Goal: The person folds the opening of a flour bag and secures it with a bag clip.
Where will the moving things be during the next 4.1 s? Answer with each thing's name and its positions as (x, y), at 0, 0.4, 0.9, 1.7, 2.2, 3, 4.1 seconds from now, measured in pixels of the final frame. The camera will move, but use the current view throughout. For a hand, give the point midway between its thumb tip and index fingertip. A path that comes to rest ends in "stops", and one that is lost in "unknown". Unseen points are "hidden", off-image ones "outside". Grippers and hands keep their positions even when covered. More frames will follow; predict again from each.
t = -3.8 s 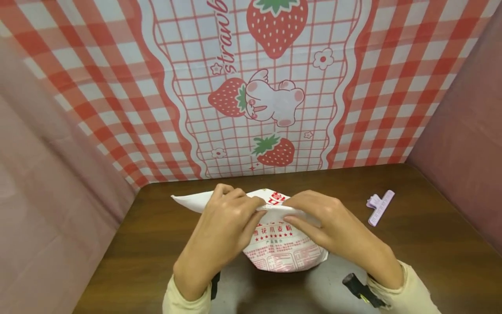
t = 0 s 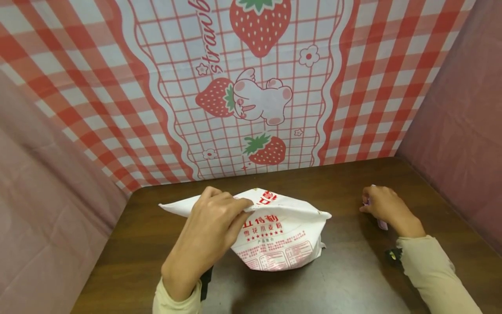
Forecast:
purple bag clip: (376, 209) (376, 206) (375, 197) (367, 188) (356, 182) (337, 184) (278, 197)
right hand: (366, 206) (373, 195) (375, 197) (370, 188) (362, 183) (354, 189) (306, 199)

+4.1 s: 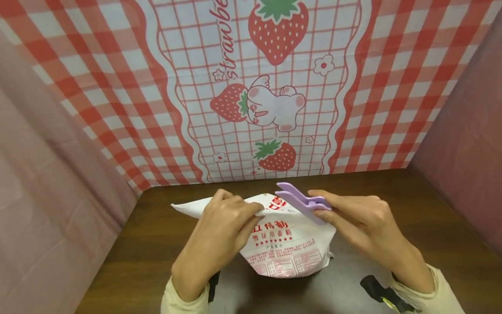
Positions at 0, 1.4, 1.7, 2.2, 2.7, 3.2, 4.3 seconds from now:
purple bag clip: (304, 203) (299, 210) (300, 211) (299, 213) (293, 217) (298, 222) (303, 224)
left hand: (267, 215) (268, 214) (268, 214) (261, 213) (262, 212) (265, 215) (271, 224)
right hand: (320, 206) (312, 214) (309, 215) (310, 216) (311, 219) (306, 224) (325, 223)

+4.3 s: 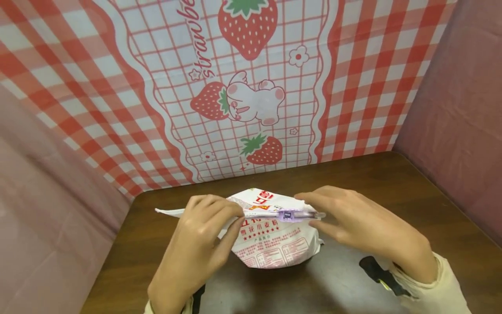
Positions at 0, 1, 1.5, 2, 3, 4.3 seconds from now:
purple bag clip: (288, 215) (288, 215) (288, 215) (288, 215) (288, 204) hidden
left hand: (248, 217) (234, 263) (255, 249) (259, 248) (261, 240) unknown
right hand: (305, 212) (322, 229) (310, 243) (307, 241) (305, 234) unknown

